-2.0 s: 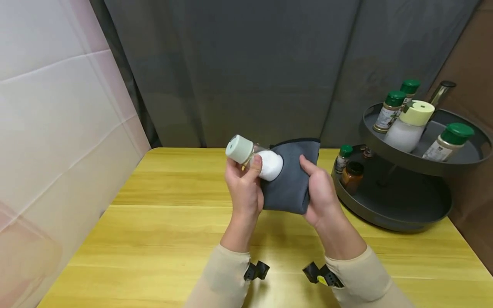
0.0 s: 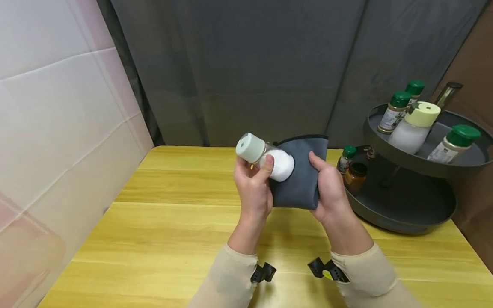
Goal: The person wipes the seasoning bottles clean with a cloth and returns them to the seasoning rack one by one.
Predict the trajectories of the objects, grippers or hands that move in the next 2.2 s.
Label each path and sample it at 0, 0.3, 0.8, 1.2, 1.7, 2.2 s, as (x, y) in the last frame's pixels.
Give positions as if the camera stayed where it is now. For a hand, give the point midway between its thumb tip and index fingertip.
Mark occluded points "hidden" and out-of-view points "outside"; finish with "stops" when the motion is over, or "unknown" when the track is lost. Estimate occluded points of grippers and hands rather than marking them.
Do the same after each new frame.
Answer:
clear salt shaker with pale green cap: (265, 157) (257, 158) (256, 158) (247, 156) (245, 155) (251, 157)
folded gray cloth: (299, 173) (300, 175) (290, 183) (286, 195) (286, 210) (297, 213)
left hand: (253, 148) (246, 149) (245, 148) (236, 148) (233, 146) (240, 149)
right hand: (297, 149) (300, 149) (287, 159) (283, 171) (280, 188) (299, 194)

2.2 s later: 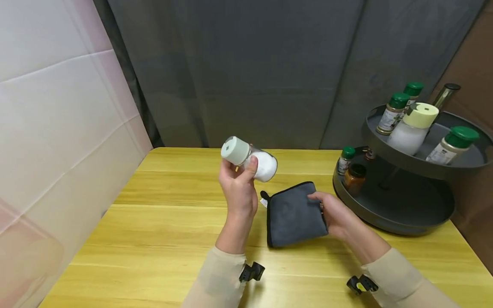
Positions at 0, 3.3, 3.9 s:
clear salt shaker with pale green cap: (250, 159) hidden (377, 197)
folded gray cloth: (296, 215) (357, 205) (287, 209)
left hand: (239, 151) (298, 165) (254, 151)
right hand: (298, 195) (361, 188) (284, 193)

